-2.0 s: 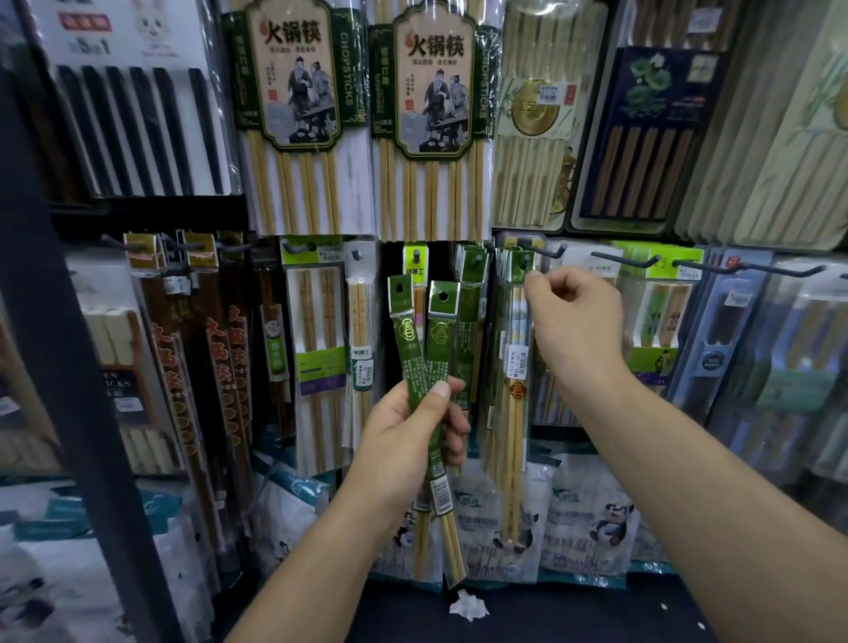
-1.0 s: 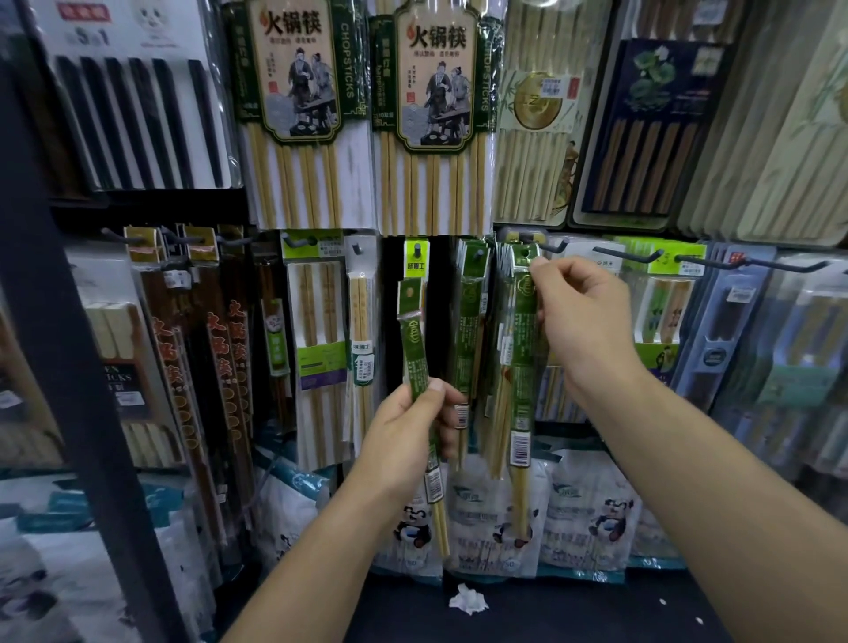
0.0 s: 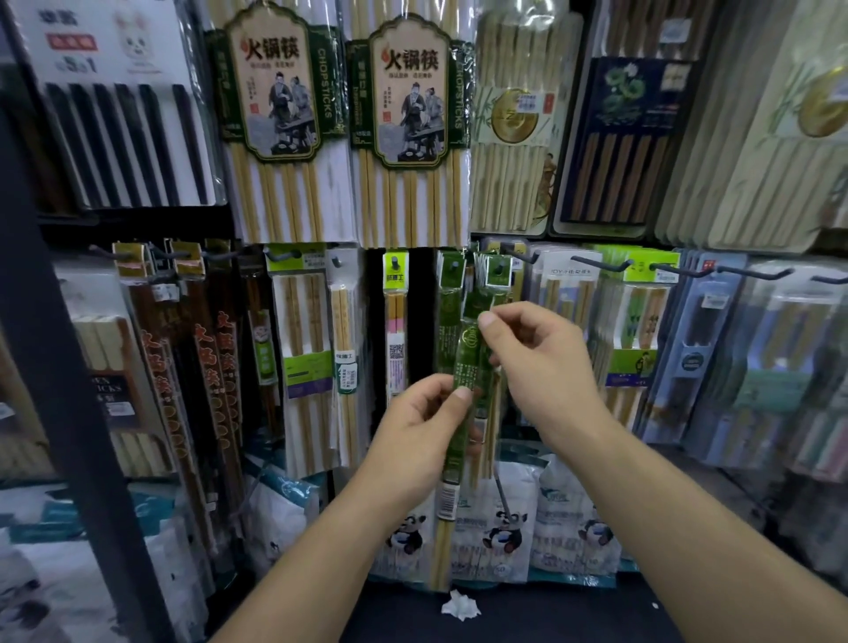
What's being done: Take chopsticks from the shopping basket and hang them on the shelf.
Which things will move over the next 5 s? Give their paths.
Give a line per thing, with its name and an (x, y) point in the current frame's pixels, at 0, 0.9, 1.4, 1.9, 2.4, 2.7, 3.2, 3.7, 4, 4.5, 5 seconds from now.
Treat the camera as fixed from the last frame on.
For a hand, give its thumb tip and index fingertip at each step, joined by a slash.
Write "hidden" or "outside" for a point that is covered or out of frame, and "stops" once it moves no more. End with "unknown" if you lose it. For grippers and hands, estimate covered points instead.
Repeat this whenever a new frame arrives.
green chopstick pack: (458, 431) (488, 394) (490, 367) (485, 354) (488, 362) (486, 354) hidden hidden hidden hidden hidden
left hand: (467, 389)/(484, 404) (488, 375)/(490, 367) (490, 354)/(476, 324) (485, 353)/(472, 319) (495, 395)/(474, 359) (421, 569)/(430, 565) outside outside outside outside outside
right hand: (482, 312)/(475, 321) (506, 272)/(505, 302) (501, 302)/(506, 301) (497, 329)/(490, 304) (516, 349)/(507, 330) (497, 523)/(492, 527) outside outside outside outside outside

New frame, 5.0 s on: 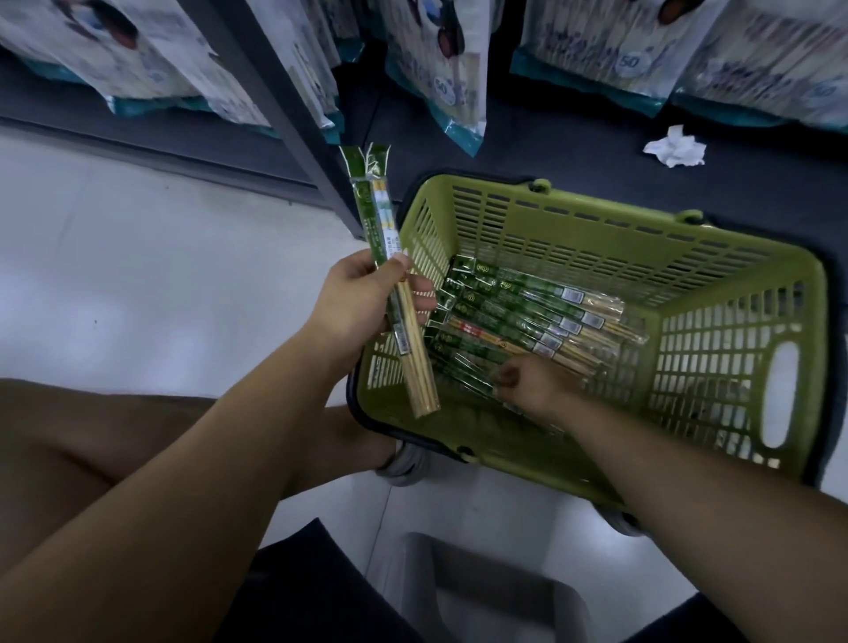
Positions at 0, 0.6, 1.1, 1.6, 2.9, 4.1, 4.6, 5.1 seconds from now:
green chopstick pack with pale blue band: (399, 281) (400, 281) (416, 284) (392, 287) (482, 244) hidden hidden hidden
green chopstick pack: (488, 384) (499, 335) (439, 283) (411, 287) (498, 253) hidden hidden hidden
green chopstick pack: hidden hidden hidden (513, 353) (532, 245) hidden hidden hidden
left hand: (402, 260)/(408, 269) (402, 261)/(410, 271) (431, 273)/(443, 270) (404, 273)/(414, 275) (510, 231)/(516, 226) unknown
right hand: (492, 395)/(496, 379) (502, 357)/(503, 347) (444, 325)/(448, 331) (505, 368)/(508, 339) (510, 279)/(535, 252) unknown

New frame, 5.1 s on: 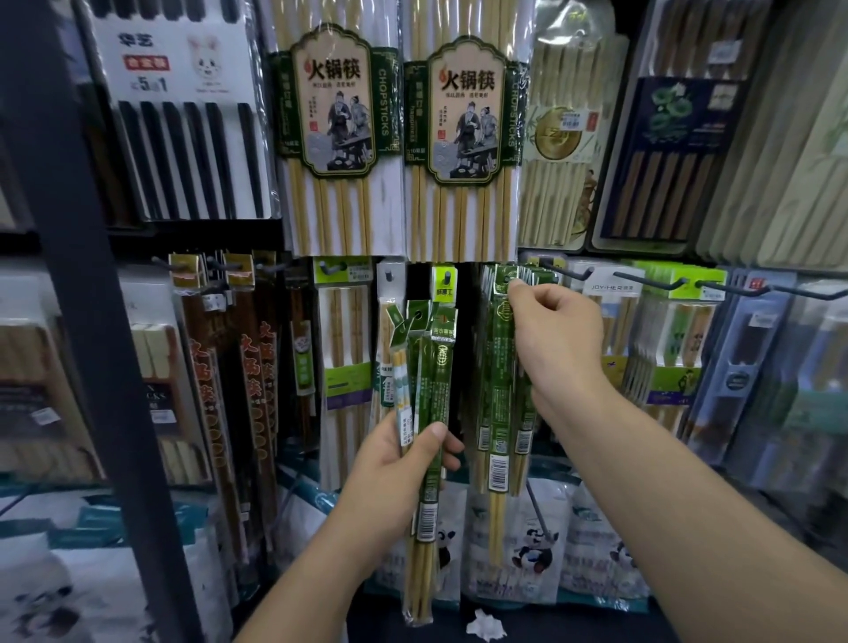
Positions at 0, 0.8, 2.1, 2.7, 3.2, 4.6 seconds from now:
green chopstick pack: hidden hidden hidden hidden (428, 449) (445, 457)
green chopstick pack: (421, 444) (420, 451) (421, 458) (438, 455) (494, 418) (496, 390)
green chopstick pack: (432, 457) (433, 460) (491, 406) (491, 391) hidden hidden
left hand: (437, 423)/(446, 437) (439, 424)/(447, 438) (431, 420)/(434, 419) (446, 425)/(454, 425) (429, 419)/(447, 415) (452, 427)/(464, 419)
right hand: (520, 283)/(534, 325) (518, 287)/(509, 324) (515, 291)/(528, 337) (461, 330)/(458, 341) (509, 288)/(502, 323) (467, 331)/(461, 346)

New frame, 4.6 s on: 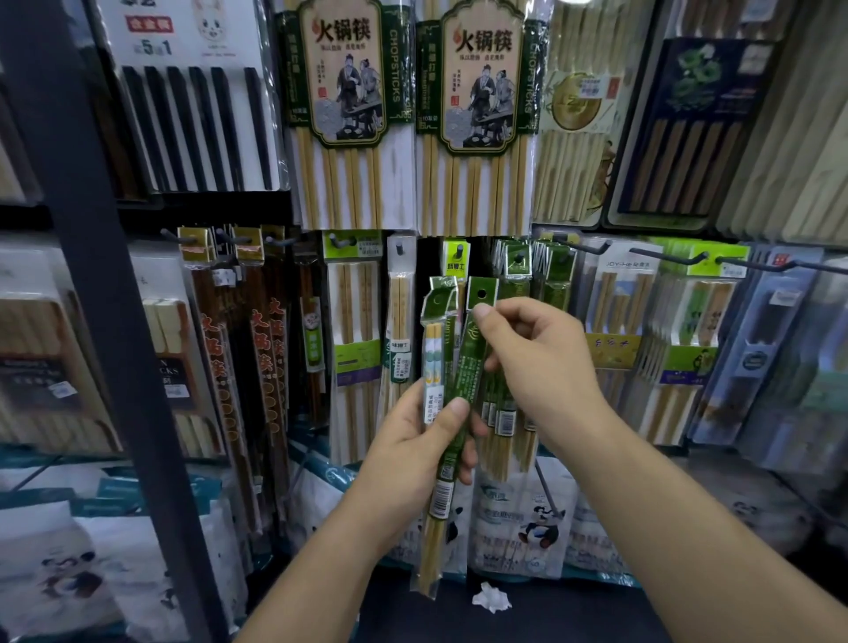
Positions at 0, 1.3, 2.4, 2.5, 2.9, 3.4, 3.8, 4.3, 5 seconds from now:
green chopstick pack with pale blue band: (432, 431) (421, 435) (421, 440) (422, 439) (422, 438) (420, 439) (431, 436) (518, 423) (566, 375)
green chopstick pack: hidden (440, 415) (510, 373) (507, 373) (504, 372) (499, 363) (502, 353) stops
green chopstick pack: (456, 431) (503, 367) (495, 364) hidden hidden hidden hidden hidden hidden
left hand: (464, 401)/(475, 394) (444, 398)/(468, 397) (444, 396)/(472, 405) (448, 399)/(474, 408) (449, 401)/(474, 410) (450, 400)/(471, 409) (440, 391)/(449, 408) (522, 395)/(527, 402) (560, 356)/(564, 373)
right hand: (479, 305)/(473, 320) (521, 260)/(520, 284) (535, 257)/(530, 297) (535, 258)/(532, 299) (526, 263)/(526, 305) (522, 261)/(522, 288) (483, 303)/(475, 309) (533, 292)/(529, 305) (581, 252)/(572, 282)

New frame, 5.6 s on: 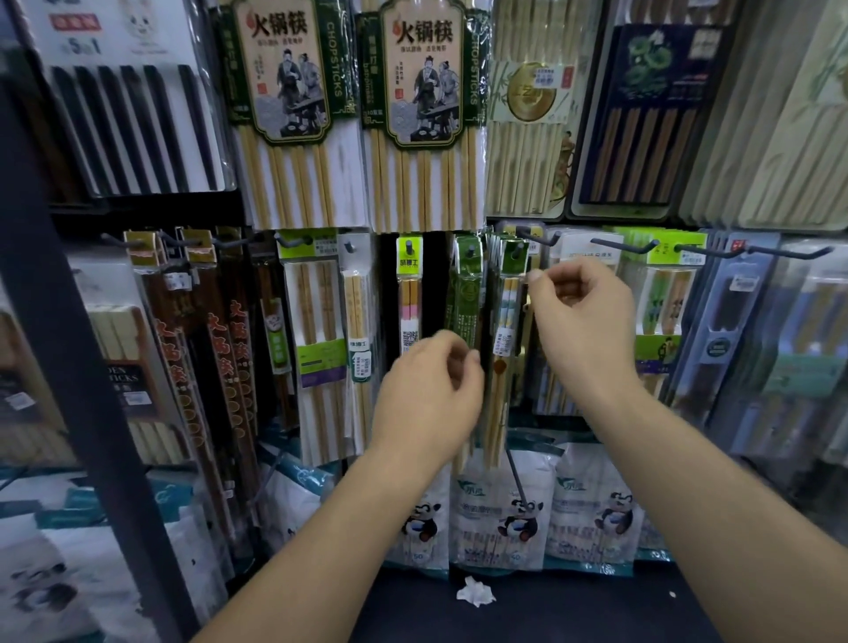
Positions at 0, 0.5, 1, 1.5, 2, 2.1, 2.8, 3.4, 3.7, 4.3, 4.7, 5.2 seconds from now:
left hand: (473, 347)/(474, 358) (467, 317)/(439, 288) (465, 304)/(445, 291) (457, 285)/(448, 270) (458, 277)/(446, 270) (458, 277)/(446, 271) (457, 290)/(453, 282) (461, 381)/(432, 362) (398, 557)/(414, 550) outside outside outside
right hand: (538, 268)/(536, 279) (491, 322)/(487, 292) (481, 312)/(460, 301) (471, 303)/(457, 291) (466, 296)/(452, 294) (464, 294)/(454, 290) (462, 303)/(465, 288) (471, 390)/(475, 358) (422, 561)/(423, 522) outside outside outside

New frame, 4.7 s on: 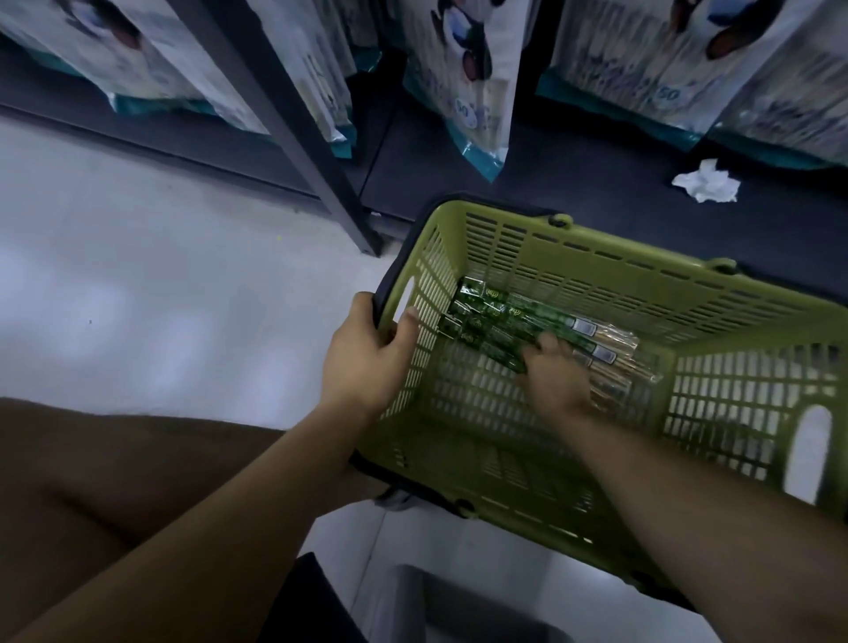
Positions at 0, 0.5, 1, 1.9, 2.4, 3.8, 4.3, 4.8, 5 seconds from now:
bunch of green chopstick packs: (519, 361) (524, 361) (506, 321) (429, 323) (430, 331) (425, 342) (429, 343) (438, 348) (453, 358)
green chopstick pack: hidden hidden hidden (532, 366) (531, 374) (449, 342) (449, 343) (461, 349) (467, 348)
pair of chopstick packs with blue and orange bands: hidden hidden hidden hidden hidden (538, 355) (541, 365) (499, 342) (481, 330)
left hand: (410, 306)/(390, 324) (409, 306)/(388, 326) (469, 322)/(458, 305) (433, 312)/(436, 305) (432, 318)/(438, 312) (438, 314)/(441, 307) (441, 312)/(455, 319) (453, 315)/(463, 311) (469, 315)/(475, 307)
right hand: (528, 375)/(525, 347) (527, 371)/(533, 354) (493, 337)/(507, 347) (531, 371)/(529, 359) (521, 380)/(528, 375) (532, 371)/(532, 347) (539, 367)/(536, 363) (496, 342)/(511, 361) (468, 338)/(478, 339)

